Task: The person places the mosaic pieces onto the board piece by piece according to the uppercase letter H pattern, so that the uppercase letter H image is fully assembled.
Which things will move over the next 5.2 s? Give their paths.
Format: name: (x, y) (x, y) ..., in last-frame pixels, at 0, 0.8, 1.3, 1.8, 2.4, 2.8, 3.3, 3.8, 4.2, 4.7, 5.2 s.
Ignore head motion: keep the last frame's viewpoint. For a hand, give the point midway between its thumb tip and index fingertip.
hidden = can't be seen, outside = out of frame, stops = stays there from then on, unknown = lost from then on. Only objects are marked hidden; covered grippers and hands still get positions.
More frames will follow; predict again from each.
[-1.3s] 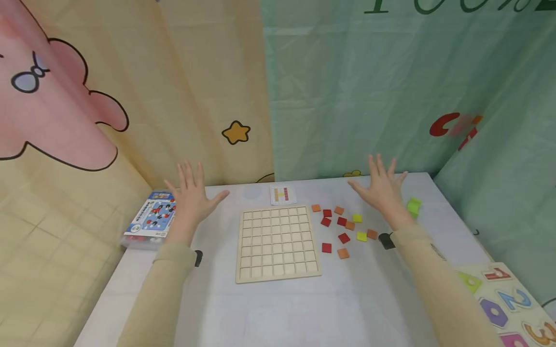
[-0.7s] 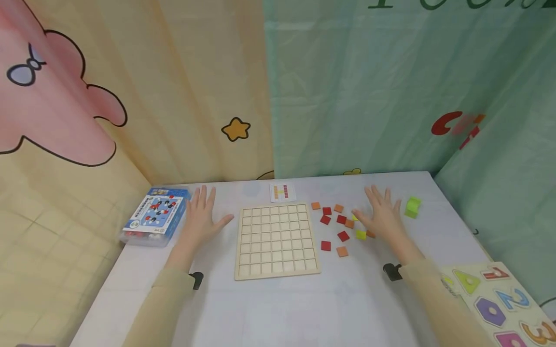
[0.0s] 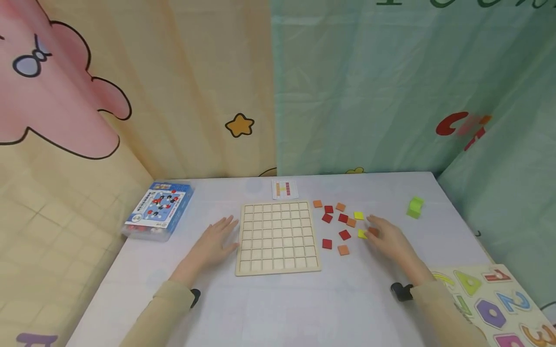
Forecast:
orange square tile: (373, 231) (373, 231) (375, 234) (375, 235) (343, 208) (283, 208) (261, 214) stops
left hand: (235, 233) (236, 244) (238, 245) stops
right hand: (368, 226) (373, 231) (376, 236) (379, 238) (346, 211) (282, 208) (259, 214) (256, 216) (258, 211) (322, 187) (349, 189)

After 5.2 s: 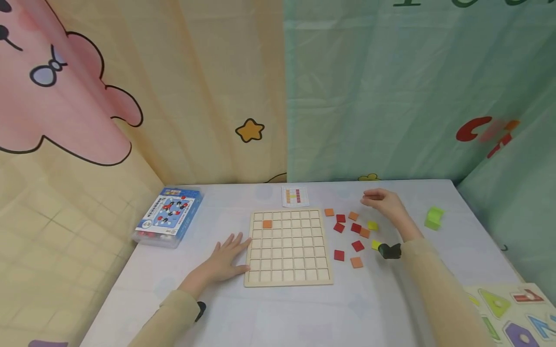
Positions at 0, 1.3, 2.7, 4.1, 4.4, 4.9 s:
orange square tile: (354, 216) (353, 215) (269, 229) (267, 233) stops
right hand: (362, 196) (351, 214) (264, 228) (266, 231) (296, 211) (338, 200)

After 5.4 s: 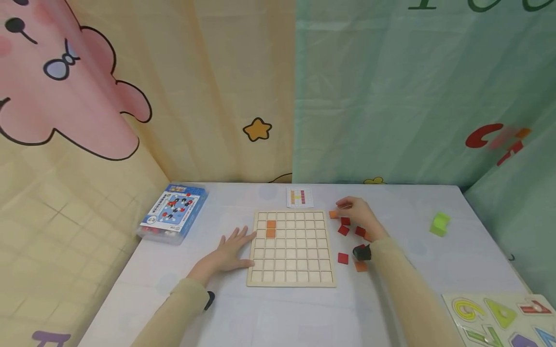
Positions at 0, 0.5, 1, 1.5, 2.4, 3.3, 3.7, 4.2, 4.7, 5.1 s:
orange square tile: (334, 214) (334, 214) (334, 214) (297, 222) (271, 241) stops
right hand: (335, 209) (331, 213) (331, 213) (293, 224) (266, 241) (270, 240) (311, 240) (353, 259) (356, 264) (357, 266)

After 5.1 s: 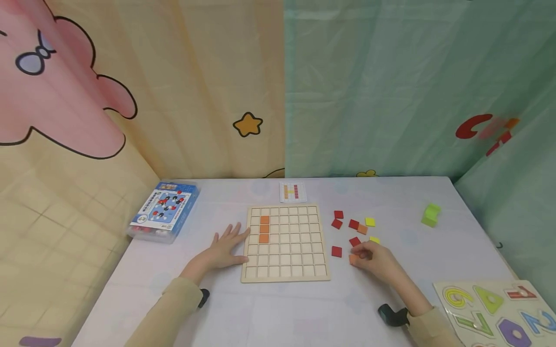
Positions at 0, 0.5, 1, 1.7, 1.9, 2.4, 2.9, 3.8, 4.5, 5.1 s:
orange square tile: (354, 259) (354, 262) (319, 248) (262, 245) stops
right hand: (352, 259) (349, 264) (313, 248) (258, 246) (259, 248) (260, 248) (267, 244) (361, 225) (362, 232) (362, 232)

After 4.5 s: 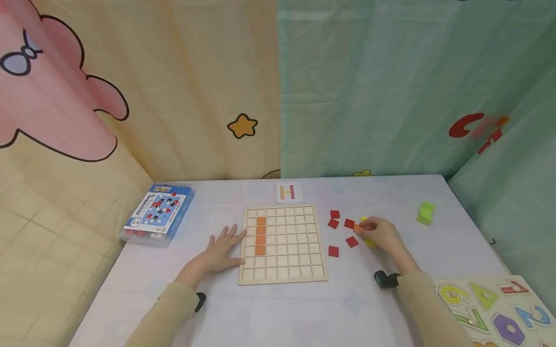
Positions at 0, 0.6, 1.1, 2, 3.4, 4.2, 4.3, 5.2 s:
orange square tile: (358, 229) (357, 229) (356, 227) (263, 256) (260, 261) stops
right hand: (359, 232) (358, 231) (354, 230) (261, 255) (287, 244) (371, 239) (371, 240) (364, 242)

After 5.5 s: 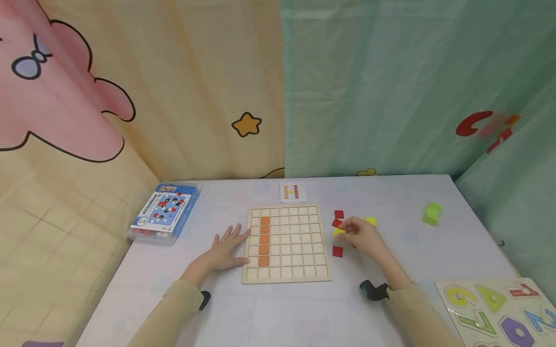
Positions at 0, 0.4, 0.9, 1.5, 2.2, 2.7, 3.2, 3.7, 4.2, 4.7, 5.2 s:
yellow square tile: (339, 231) (295, 233) (276, 238) stops
yellow square tile: (371, 221) (371, 221) (371, 221) (371, 221) (371, 221) (370, 222) (371, 220) (373, 222) (349, 224) (301, 236) (285, 238)
right hand: (337, 235) (293, 234) (274, 237) (271, 238) (330, 221) (369, 217) (369, 220) (371, 225) (348, 227) (298, 235) (282, 238)

